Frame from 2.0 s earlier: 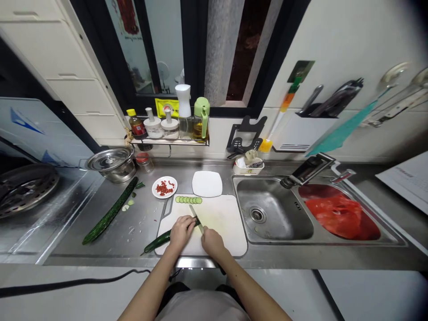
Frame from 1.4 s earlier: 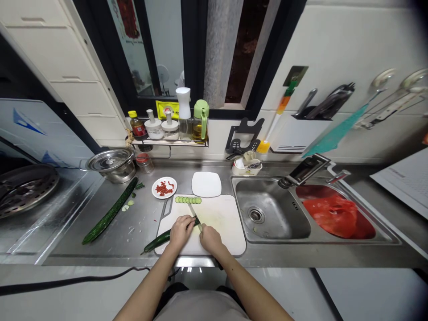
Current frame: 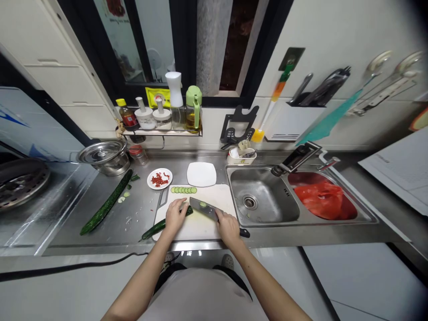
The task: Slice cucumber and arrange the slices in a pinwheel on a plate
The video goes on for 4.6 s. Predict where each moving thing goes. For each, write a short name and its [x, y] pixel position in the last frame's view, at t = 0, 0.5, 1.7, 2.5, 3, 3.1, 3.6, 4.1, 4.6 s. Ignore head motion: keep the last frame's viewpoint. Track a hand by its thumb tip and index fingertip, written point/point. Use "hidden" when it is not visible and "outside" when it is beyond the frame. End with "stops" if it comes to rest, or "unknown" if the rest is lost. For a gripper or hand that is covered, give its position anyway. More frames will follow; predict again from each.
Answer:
kitchen knife with black handle: [213, 214] [216, 216] [225, 218] [222, 215] stops
cucumber with cut end: [163, 225] [165, 224] [165, 224] [169, 221] [168, 221] [167, 220] [141, 206] [141, 205] [142, 203]
round cucumber slice: [203, 205] [202, 206] [197, 190] stops
left hand: [187, 204]/[188, 199] [202, 207]/[202, 203] [194, 188]/[195, 189] [183, 219]/[181, 209] [172, 223]/[177, 213] [171, 221]/[176, 212] [147, 206]/[149, 196] [147, 204]/[149, 195] [153, 202]/[150, 191]
right hand: [219, 221]/[216, 211] [218, 223]/[216, 211] [231, 227]/[229, 217] [227, 222]/[225, 214] [225, 219]/[223, 211] stops

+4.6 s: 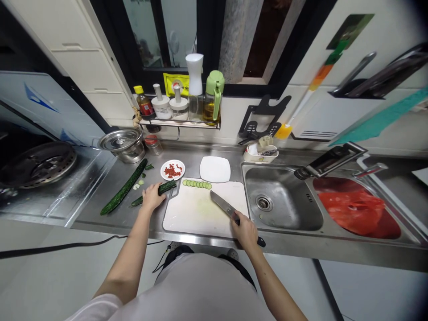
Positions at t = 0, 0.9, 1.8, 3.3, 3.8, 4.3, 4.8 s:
kitchen knife with black handle: [231, 212] [235, 214] [237, 213] [216, 216] stops
round cucumber slice: [209, 185] [209, 185] [209, 191] [198, 200] stops
left hand: [165, 193]/[162, 182] [202, 190]/[201, 185] [206, 191]/[206, 191] [193, 199]/[194, 197] stops
right hand: [234, 218]/[235, 211] [239, 221]/[238, 214] [240, 219]/[240, 214] [226, 225]/[221, 222] stops

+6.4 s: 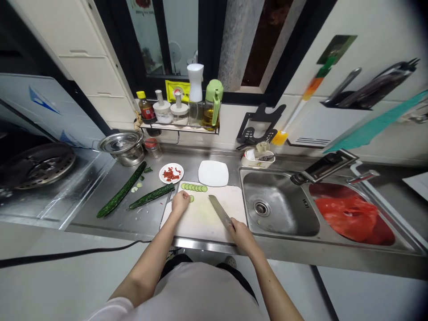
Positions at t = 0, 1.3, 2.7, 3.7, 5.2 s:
kitchen knife with black handle: [225, 218] [227, 222] [219, 223] [216, 224] [214, 225]
round cucumber slice: [191, 199] [182, 196] stops
round cucumber slice: [204, 188] [204, 188] [198, 207] stops
left hand: [188, 198]/[188, 198] [201, 189]/[201, 186] [198, 205]/[197, 200] [198, 210]/[198, 205] [196, 209]/[195, 205]
right hand: [230, 224]/[229, 227] [232, 227]/[231, 229] [226, 230]/[225, 232] [224, 231]/[221, 231] [222, 231]/[219, 230]

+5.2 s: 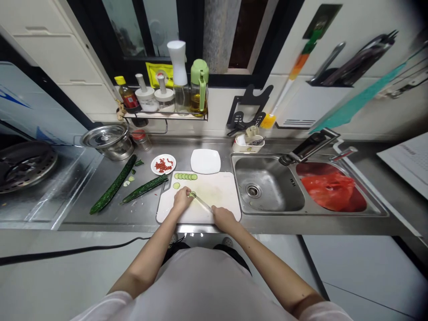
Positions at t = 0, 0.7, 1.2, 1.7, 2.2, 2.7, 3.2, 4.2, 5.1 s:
kitchen knife with black handle: [209, 209] [209, 209] [210, 209] [213, 210] [216, 208] [217, 207] [218, 206] [220, 207] [216, 209]
round cucumber slice: [192, 195] [193, 196] [193, 196] [193, 196] [192, 197] [177, 189] stops
round cucumber slice: [194, 177] [194, 177] [194, 177] [194, 177] [194, 177] [194, 177] [194, 177] [195, 178] [192, 195]
left hand: [191, 197]/[190, 193] [187, 194]/[191, 192] [188, 194]/[191, 193] [187, 195]/[191, 192] [189, 195]/[189, 195] [174, 188]/[174, 188] [172, 187]/[173, 186] [192, 177]/[194, 176] [193, 196]/[191, 189]
right hand: [217, 214]/[214, 213] [217, 215]/[214, 213] [216, 215]/[213, 213] [220, 215]/[217, 216] [221, 212]/[220, 214] stops

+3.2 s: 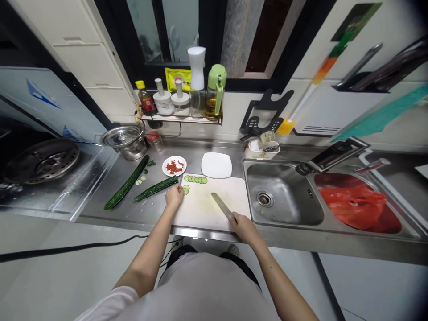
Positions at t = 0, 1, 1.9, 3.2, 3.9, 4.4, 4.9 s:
round cucumber slice: [204, 180] [205, 182] [201, 200] stops
left hand: [182, 190]/[183, 189] [202, 181]/[204, 180] [202, 200]/[201, 194] [202, 202]/[201, 197] stops

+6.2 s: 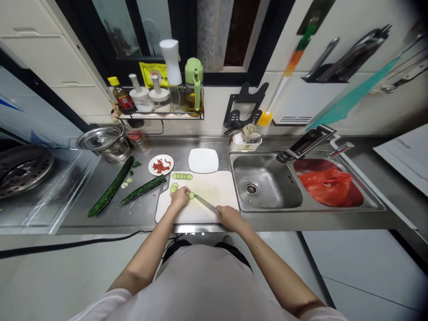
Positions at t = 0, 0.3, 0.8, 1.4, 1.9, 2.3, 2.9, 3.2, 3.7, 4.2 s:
round cucumber slice: [191, 195] [192, 195] [178, 193] [174, 192] [174, 192] hidden hidden hidden hidden hidden
round cucumber slice: [189, 177] [189, 177] [189, 177] [189, 177] [189, 177] [189, 177] [190, 177] [192, 182] [192, 189] [193, 190]
left hand: [186, 194]/[189, 192] [188, 194]/[189, 193] [176, 192]/[175, 192] [171, 191]/[171, 191] [170, 191]/[171, 192] [180, 182]/[179, 179] [186, 178]/[188, 175] [187, 181]/[189, 179] [188, 187]/[191, 187] [188, 187]/[190, 187]

